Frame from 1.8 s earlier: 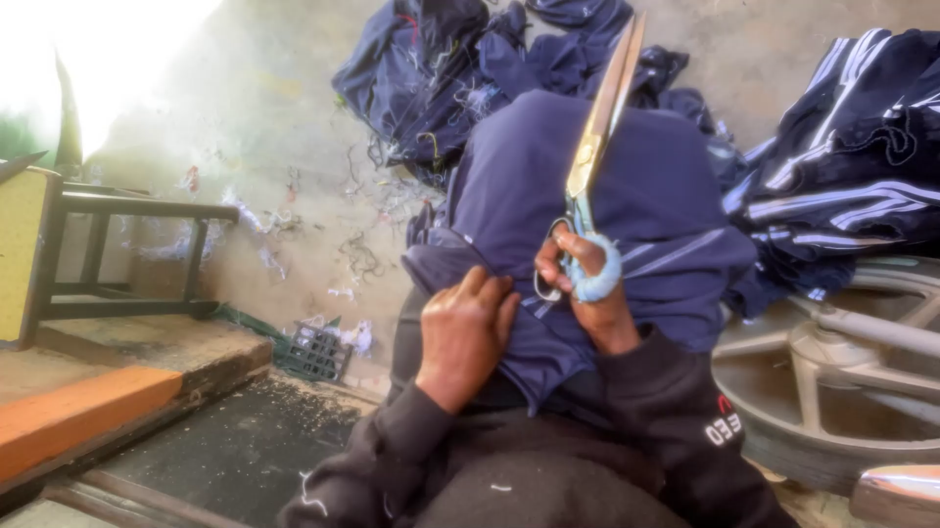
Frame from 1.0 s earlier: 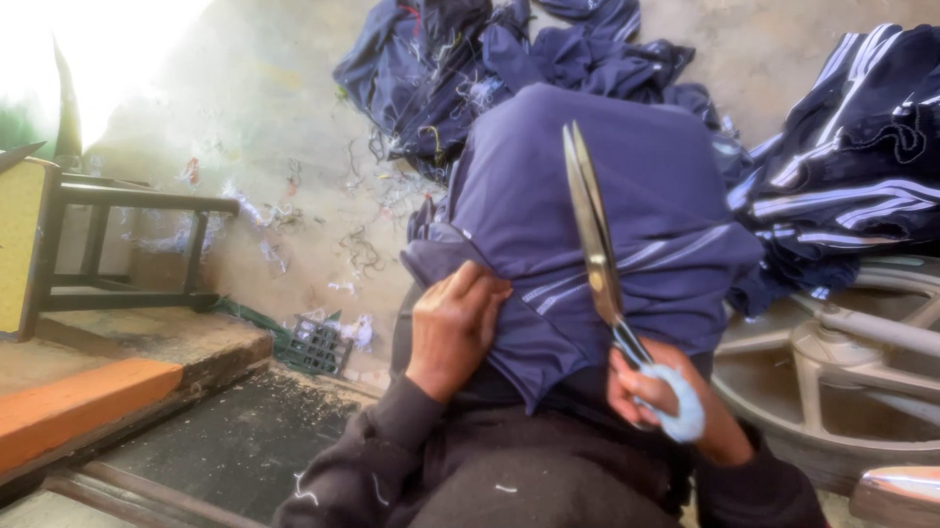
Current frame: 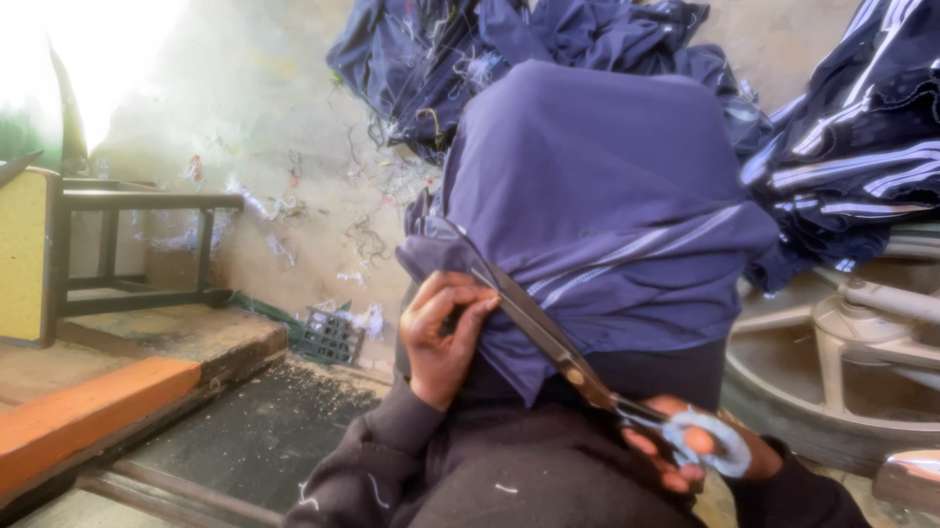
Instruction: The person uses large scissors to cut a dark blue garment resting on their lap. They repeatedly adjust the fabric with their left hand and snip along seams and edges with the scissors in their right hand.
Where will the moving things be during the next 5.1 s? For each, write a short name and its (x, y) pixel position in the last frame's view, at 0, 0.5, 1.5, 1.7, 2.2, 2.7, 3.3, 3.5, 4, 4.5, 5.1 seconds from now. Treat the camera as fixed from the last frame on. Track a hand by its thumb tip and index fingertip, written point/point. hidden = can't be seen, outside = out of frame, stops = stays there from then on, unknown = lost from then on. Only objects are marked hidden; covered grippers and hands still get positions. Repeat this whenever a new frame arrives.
large scissors with blue-wrapped handle: (577, 375) (564, 360) (646, 172) (580, 83) (578, 100) (569, 102) (594, 243) (611, 323) (649, 293) (773, 50) (879, 143)
dark blue track pants with white stripes: (590, 217) (586, 212) (575, 217) (559, 195) (562, 195) (568, 194) (563, 196) (575, 198) (575, 198) (564, 213) (570, 206)
left hand: (492, 293)/(490, 295) (489, 286)/(485, 288) (436, 261)/(415, 231) (397, 182)/(372, 158) (508, 283)/(491, 246) (507, 260)/(500, 258) (439, 264)/(454, 274) (418, 248)/(438, 253) (212, 242)/(185, 215) (429, 327)/(444, 320) (513, 335)/(516, 288)
right hand: (691, 440)/(630, 418) (682, 439)/(634, 442) (765, 321)/(656, 307) (680, 189)/(590, 216) (643, 174)/(580, 206) (623, 178)/(572, 208) (664, 321)/(611, 334) (750, 426)/(667, 420) (792, 417)/(686, 397) (874, 228)/(733, 220) (877, 268)/(769, 260)

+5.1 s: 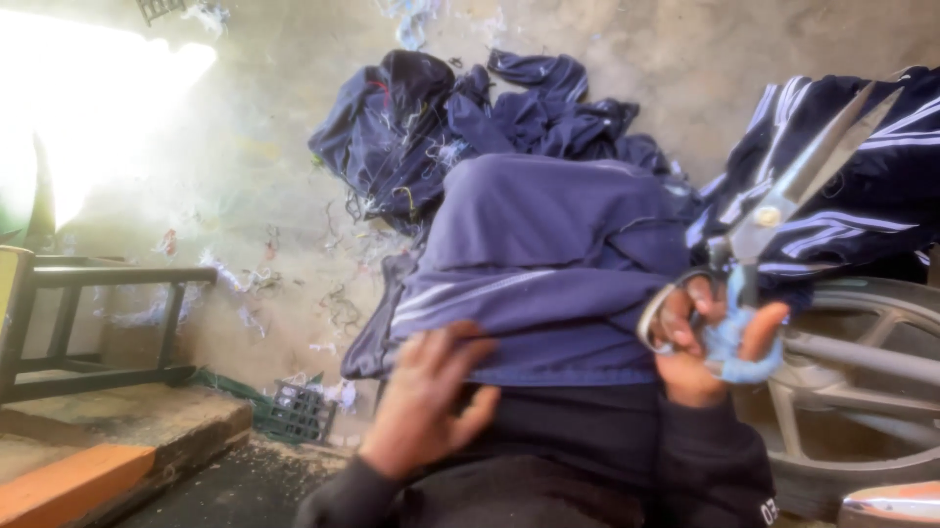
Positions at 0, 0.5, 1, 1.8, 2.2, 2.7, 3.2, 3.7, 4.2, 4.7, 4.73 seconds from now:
large scissors with blue-wrapped handle: (765, 219) (735, 235) (666, 334) (634, 371) (651, 383) (624, 344) (617, 318) (747, 162) (748, 195) stops
dark blue track pants with white stripes: (536, 271) (565, 279) (575, 264) (573, 262) (572, 265) (571, 269) (567, 271) (557, 261) (550, 265) (546, 264) (542, 265)
left hand: (492, 390)/(493, 345) (598, 244)/(589, 239) (609, 251)/(602, 203) (598, 220)/(595, 201) (602, 220)/(601, 222) (599, 226)/(593, 229) (586, 225)/(579, 229) (596, 327)/(597, 331) (581, 337)/(587, 340) (571, 369)/(569, 369) (551, 344)/(550, 345)
right hand: (782, 315)/(703, 311) (752, 330)/(692, 344) (760, 440)/(680, 444) (736, 482)/(670, 479) (763, 497)/(692, 498) (708, 442)/(649, 450) (683, 405)/(639, 422) (831, 303)/(709, 302) (791, 276)/(698, 276) (774, 265)/(693, 273) (774, 263)/(693, 272)

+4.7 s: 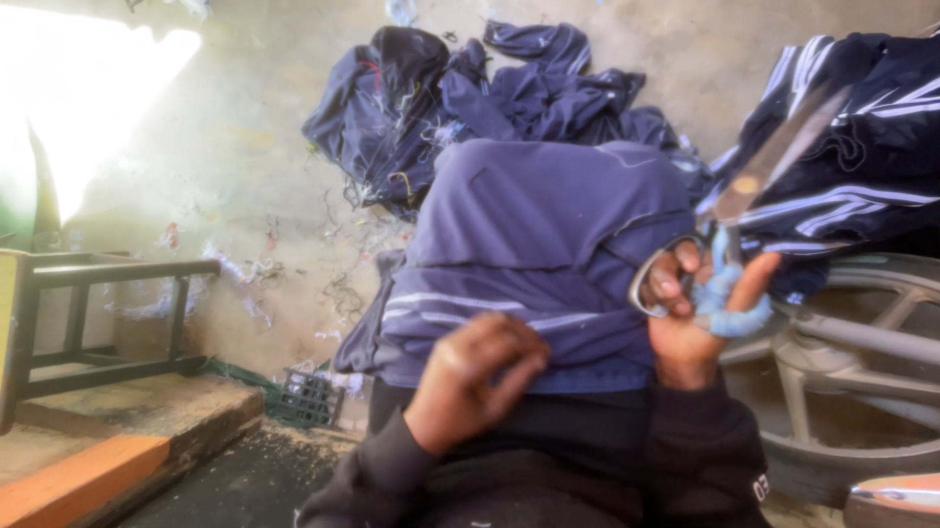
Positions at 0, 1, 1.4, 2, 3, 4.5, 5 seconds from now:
large scissors with blue-wrapped handle: (746, 185) (743, 174) (865, 263) outside (842, 248) (785, 269) (766, 261)
dark blue track pants with white stripes: (529, 264) (524, 257) (540, 250) (568, 272) (574, 272) (554, 269) (554, 263)
left hand: (536, 351)/(535, 351) (333, 208)/(333, 212) (587, 324)/(582, 257) (567, 392)/(559, 394) (547, 274)/(536, 236) (653, 268)/(644, 261) (655, 262)/(647, 261)
right hand: (775, 261)/(689, 269) (768, 252)/(689, 263) (816, 313)/(750, 301) outside/(861, 315) (804, 331)/(761, 334) (732, 330)/(701, 328) (713, 331)/(688, 334)

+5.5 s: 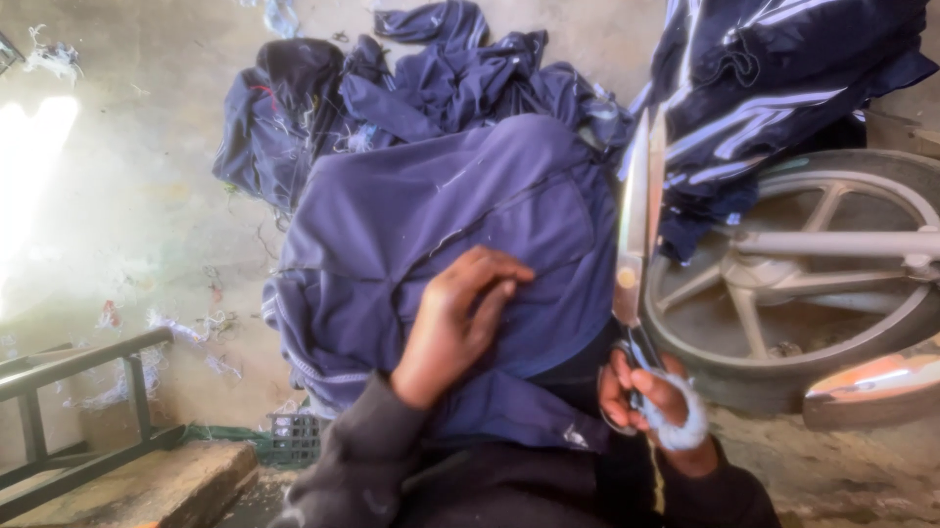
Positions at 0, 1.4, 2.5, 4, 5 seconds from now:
large scissors with blue-wrapped handle: (627, 277) (573, 354) (756, 155) (867, 248) (660, 194)
dark blue track pants with white stripes: (448, 264) (446, 260) (423, 277) (453, 275) (422, 271)
left hand: (511, 281)/(527, 279) (497, 265)/(494, 266) (556, 278)/(542, 208) (555, 379)/(544, 376) (532, 343)/(534, 322)
right hand: (632, 374)/(625, 385) (690, 445)/(634, 447) (823, 344)/(728, 338) (822, 324)/(773, 332) (646, 255)/(614, 268)

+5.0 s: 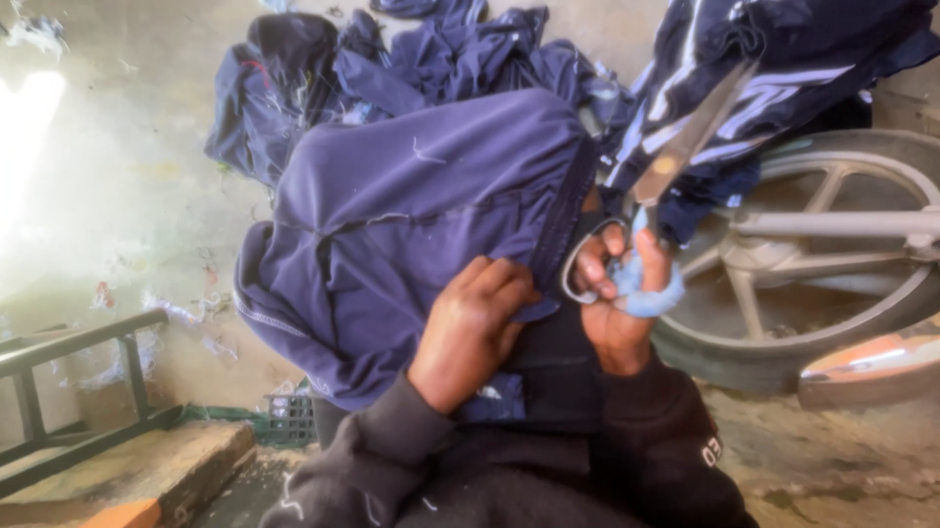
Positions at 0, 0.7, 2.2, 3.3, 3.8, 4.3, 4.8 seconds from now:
large scissors with blue-wrapped handle: (664, 166) (660, 197) (627, 432) (616, 422) (620, 411) (613, 431) (602, 429)
dark blue track pants with white stripes: (419, 242) (405, 257) (417, 240) (412, 239) (406, 248) stops
left hand: (529, 318)/(532, 296) (520, 323)/(522, 315) (522, 299)/(521, 308) (494, 298)/(501, 309) (527, 299)/(531, 297) (512, 300)/(515, 307) (502, 302)/(499, 304)
right hand: (648, 230)/(615, 243) (645, 271)/(615, 284) (744, 525)/outside (699, 522)/(678, 518) (744, 509)/(674, 520) (744, 520)/outside outside/(649, 493)

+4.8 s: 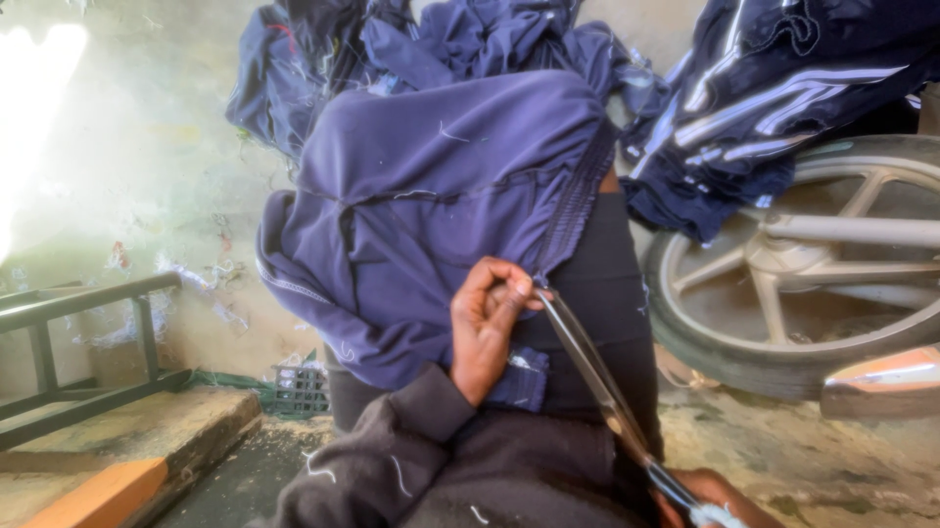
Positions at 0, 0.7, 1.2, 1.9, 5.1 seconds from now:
large scissors with blue-wrapped handle: (615, 418) (617, 416) (588, 370) (582, 83) hidden
left hand: (527, 281)/(524, 283) (531, 294)/(526, 295) (547, 300)/(546, 307) (431, 306)/(427, 272) (444, 319)/(445, 333)
right hand: outside/(659, 485) (664, 519)/(668, 515) (667, 490)/(615, 462) (540, 183)/(540, 216) unknown

